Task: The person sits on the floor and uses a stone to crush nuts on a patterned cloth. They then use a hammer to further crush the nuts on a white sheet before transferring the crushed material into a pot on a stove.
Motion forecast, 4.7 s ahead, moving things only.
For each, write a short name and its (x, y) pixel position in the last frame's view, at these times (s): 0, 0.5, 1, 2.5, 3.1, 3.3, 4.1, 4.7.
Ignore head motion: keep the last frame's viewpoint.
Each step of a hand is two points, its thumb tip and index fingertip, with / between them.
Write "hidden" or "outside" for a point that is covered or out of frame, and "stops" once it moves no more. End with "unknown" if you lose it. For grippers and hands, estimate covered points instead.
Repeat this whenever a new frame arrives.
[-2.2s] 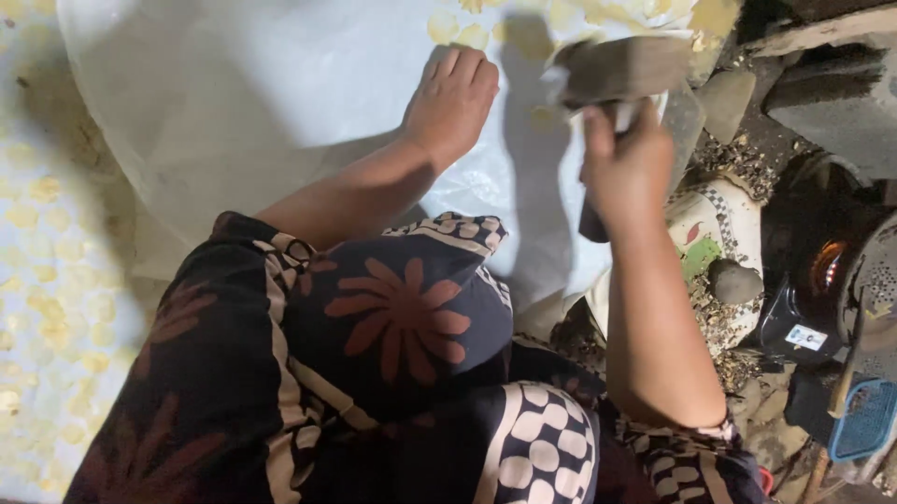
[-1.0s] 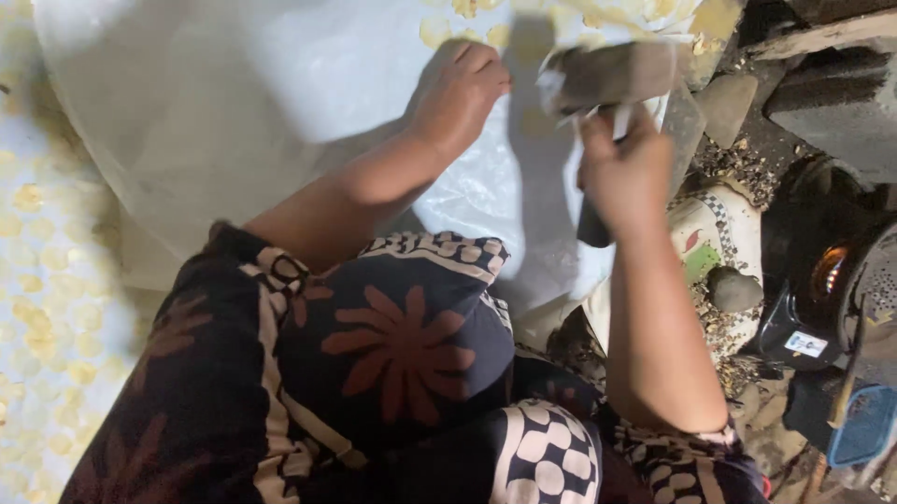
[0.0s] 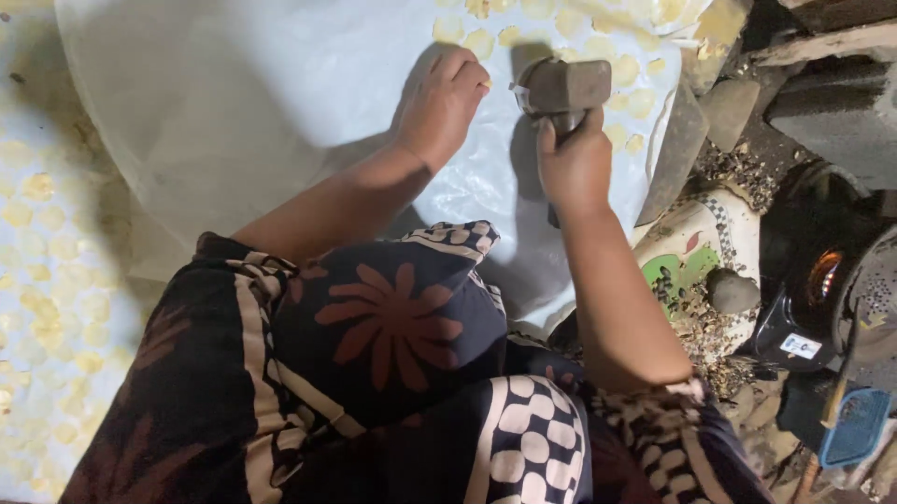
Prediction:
hammer with dark wooden handle: (563, 109) (690, 147) (559, 99) (572, 55) (672, 152) (510, 116) (526, 63) (479, 80)
left hand: (483, 87)/(482, 88) (503, 102)/(499, 97) (452, 93)/(449, 86) (447, 84)/(444, 87) (482, 105)/(471, 98) (430, 97)/(426, 92) (431, 81)/(439, 51) (393, 115)/(400, 102)
right hand: (559, 119)/(586, 107) (703, 144)/(720, 172) (540, 108)/(557, 114) (542, 73)/(569, 71) (724, 107)/(654, 155) (501, 138)/(529, 117) (510, 75)/(524, 76) (472, 108)/(504, 86)

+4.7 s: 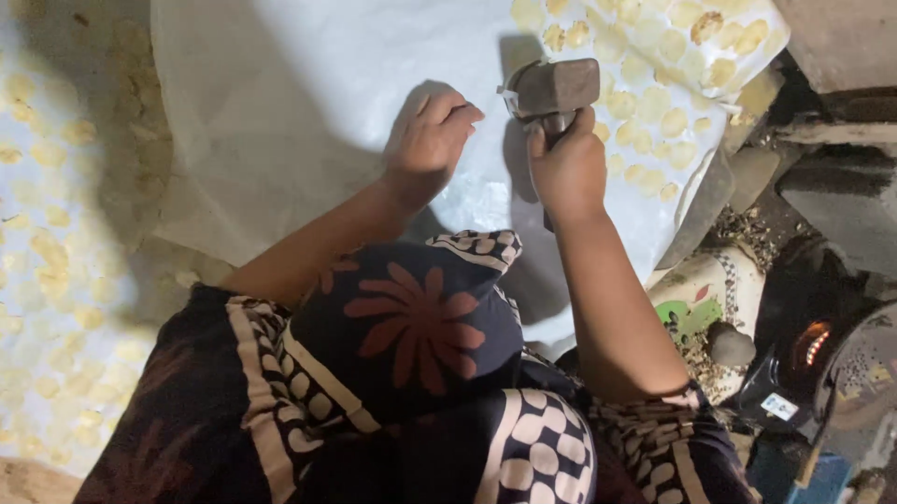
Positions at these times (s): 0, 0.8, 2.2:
hammer with dark wooden handle: (554, 112) (697, 165) (535, 106)
left hand: (470, 130)/(480, 119) (495, 97)/(498, 52) (452, 109)/(470, 78)
right hand: (542, 136)/(575, 122) (766, 41)/(713, 121) (523, 136)/(546, 131)

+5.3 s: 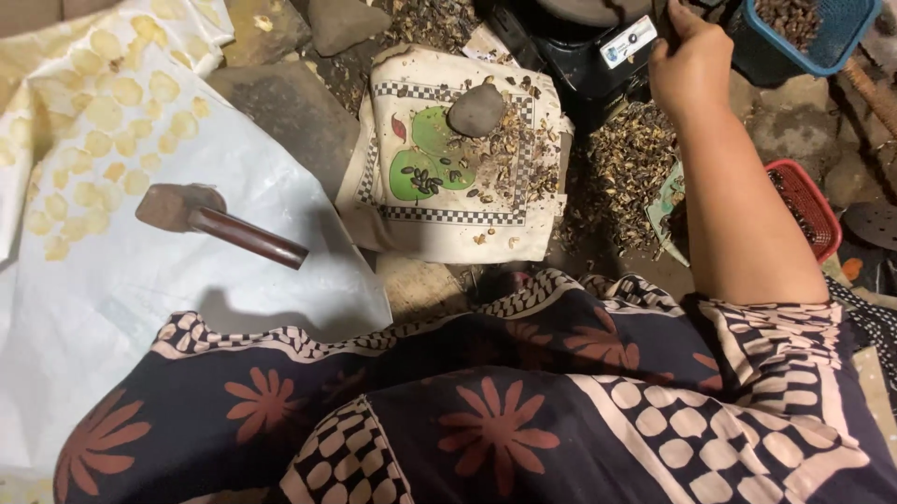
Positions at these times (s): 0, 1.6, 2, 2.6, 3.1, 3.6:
wooden-handled spatula: (662, 17) (642, 20) (652, 16) (642, 45) (634, 66) (634, 66)
right hand: (667, 41)/(673, 5) (654, 67)/(657, 26) (670, 48)/(664, 6) unknown

